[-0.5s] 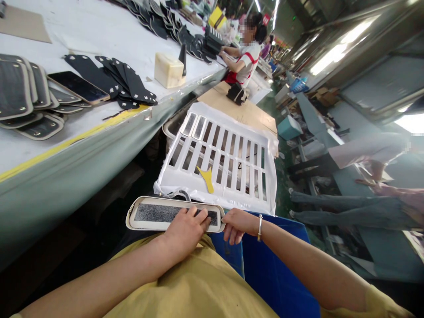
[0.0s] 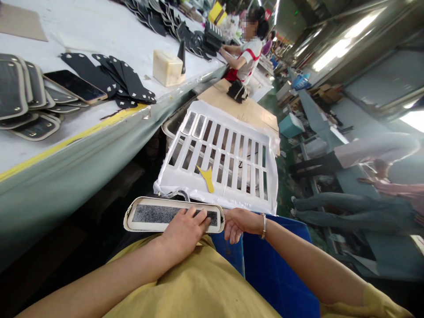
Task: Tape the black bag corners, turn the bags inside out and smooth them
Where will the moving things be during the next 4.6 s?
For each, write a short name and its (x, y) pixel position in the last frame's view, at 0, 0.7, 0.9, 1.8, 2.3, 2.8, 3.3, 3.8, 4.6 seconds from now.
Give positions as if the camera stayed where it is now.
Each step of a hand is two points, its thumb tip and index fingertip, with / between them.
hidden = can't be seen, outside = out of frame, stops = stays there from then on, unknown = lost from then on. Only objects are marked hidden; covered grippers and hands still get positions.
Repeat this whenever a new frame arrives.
right hand: (221, 212)/(223, 231) (221, 216)/(225, 231) (222, 226)/(225, 231) (221, 214)/(224, 232) (220, 226)/(222, 231) (220, 217)/(221, 231) (225, 218)/(221, 229) (217, 217)/(222, 227) (217, 220)/(223, 227)

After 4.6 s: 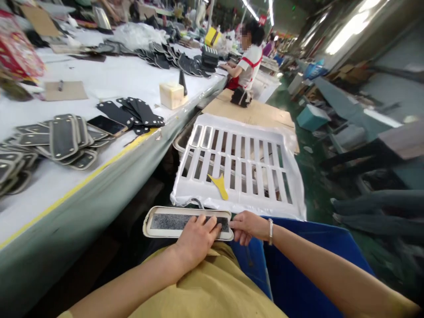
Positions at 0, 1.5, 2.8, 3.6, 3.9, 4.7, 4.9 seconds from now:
black bag with cream-edged base: (188, 223) (202, 221) (202, 222) (195, 220) (192, 223) (197, 222) (197, 223)
left hand: (216, 234)/(223, 226) (157, 220)/(153, 224) (154, 215)/(149, 218) (157, 210)/(153, 212) (160, 219)/(154, 214) (160, 211)/(160, 198) (162, 207)/(165, 205)
right hand: (227, 224)/(235, 232) (168, 248)/(163, 224) (171, 236)/(163, 224) (209, 208)/(204, 193) (236, 216)/(241, 219) (231, 216)/(231, 210) (227, 212)/(223, 208)

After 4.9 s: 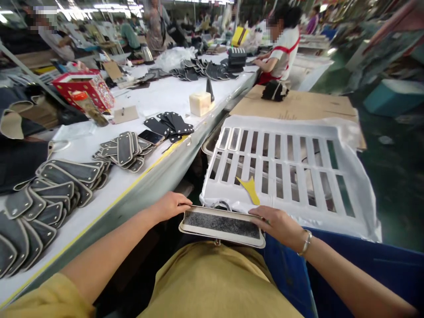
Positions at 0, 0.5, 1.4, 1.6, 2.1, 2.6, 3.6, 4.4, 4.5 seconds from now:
black bag with cream-edged base: (221, 226) (219, 229) (219, 230) (219, 232) (219, 234) (218, 230) stops
left hand: (189, 207)/(192, 206) (188, 209)/(193, 212) (191, 212)/(197, 214) (191, 214)/(197, 214) (195, 210)/(193, 215) (193, 213)/(193, 215) (223, 223)/(230, 217) (216, 216)/(226, 215) (216, 216)/(227, 216)
right hand: (254, 219)/(249, 214) (252, 219)/(254, 224) (257, 221)/(253, 225) (257, 224)/(254, 228) (255, 231)/(249, 224) (247, 240)/(248, 221) (242, 221)/(234, 214) (229, 220)/(222, 216) (228, 220)/(221, 216)

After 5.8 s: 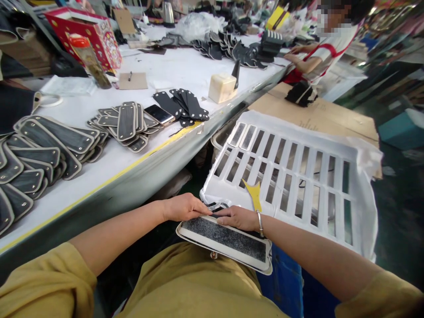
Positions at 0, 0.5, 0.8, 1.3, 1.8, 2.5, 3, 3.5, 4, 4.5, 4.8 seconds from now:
left hand: (203, 215)/(214, 216) (192, 211)/(201, 207) (191, 211)/(200, 208) (191, 211)/(200, 208) (190, 211)/(199, 208) (187, 213)/(195, 205) (189, 214)/(196, 207) (199, 210)/(202, 210) (200, 211)/(203, 210) (191, 216)/(197, 201) (189, 218)/(193, 203)
right hand: (216, 221)/(209, 219) (211, 217)/(205, 213) (207, 215)/(201, 213) (204, 206)/(197, 212) (201, 207)/(200, 217) (192, 207)/(195, 213) (216, 216)/(209, 208) (223, 218)/(214, 211) (206, 213)/(199, 209) (208, 208)/(204, 215) (197, 209)/(194, 210)

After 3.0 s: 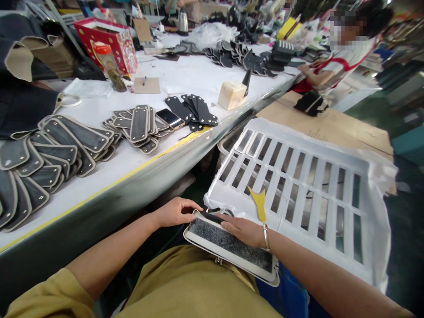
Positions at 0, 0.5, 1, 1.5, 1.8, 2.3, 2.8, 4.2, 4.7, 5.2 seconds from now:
black bag with cream-edged base: (229, 242) (229, 242) (230, 245) (233, 244) (232, 245) (229, 243) (232, 244) (234, 244) (235, 252) (234, 257)
left hand: (195, 219)/(202, 212) (206, 216)/(208, 216) (206, 217)/(209, 216) (198, 221)/(203, 207) (195, 224)/(199, 209) (211, 261)/(221, 252) (252, 276)/(250, 274) (254, 268)/(253, 271) (248, 272)/(251, 275) (228, 268)/(226, 270)
right hand: (222, 223)/(215, 214) (229, 225)/(219, 217) (212, 219)/(205, 215) (215, 214)/(209, 221) (204, 215)/(200, 215) (254, 264)/(249, 250) (278, 289)/(274, 288) (273, 280)/(275, 272) (270, 307)/(268, 284) (264, 306)/(258, 280)

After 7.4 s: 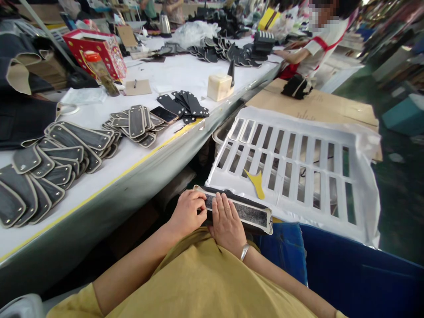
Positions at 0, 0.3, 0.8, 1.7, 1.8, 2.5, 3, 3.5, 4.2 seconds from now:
left hand: (204, 208)/(204, 213) (192, 208)/(196, 200) (191, 204)/(191, 208) (196, 205)/(192, 188) (198, 206)/(194, 190) (201, 204)/(189, 182) (247, 230)/(249, 202) (260, 241)/(260, 205) (250, 210)/(262, 206)
right hand: (209, 222)/(213, 200) (201, 222)/(206, 196) (195, 220)/(201, 195) (217, 234)/(226, 204) (220, 234)/(228, 205) (264, 182)/(265, 186) (259, 186)/(263, 186) (260, 188)/(262, 188) (257, 185)/(262, 170)

